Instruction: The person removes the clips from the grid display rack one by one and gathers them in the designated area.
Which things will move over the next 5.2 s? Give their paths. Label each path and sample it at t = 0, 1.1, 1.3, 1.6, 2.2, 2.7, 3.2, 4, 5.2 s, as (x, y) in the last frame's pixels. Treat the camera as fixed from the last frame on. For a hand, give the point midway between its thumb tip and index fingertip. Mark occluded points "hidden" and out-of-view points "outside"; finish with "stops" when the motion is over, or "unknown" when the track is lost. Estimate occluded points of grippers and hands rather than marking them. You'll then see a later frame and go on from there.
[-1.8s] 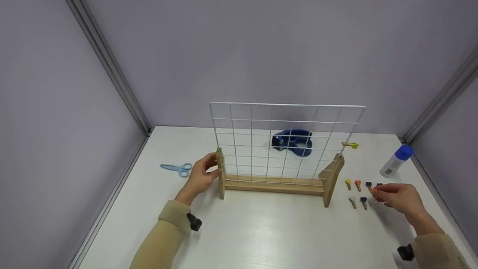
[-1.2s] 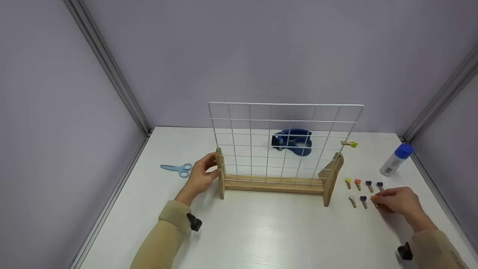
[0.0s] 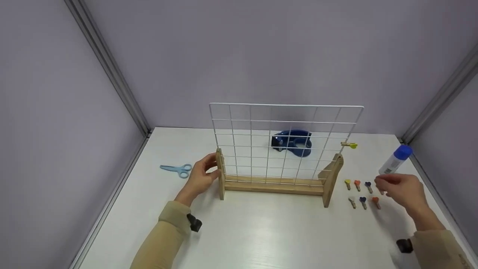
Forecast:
wooden clip with yellow heart: (350, 145) (350, 145) (350, 145) (349, 144) (350, 144) (359, 143) (364, 152) (384, 179) hidden
right hand: (374, 177) (353, 144) (352, 144) (352, 144) (352, 144) (360, 142) (365, 146) (380, 175) unknown

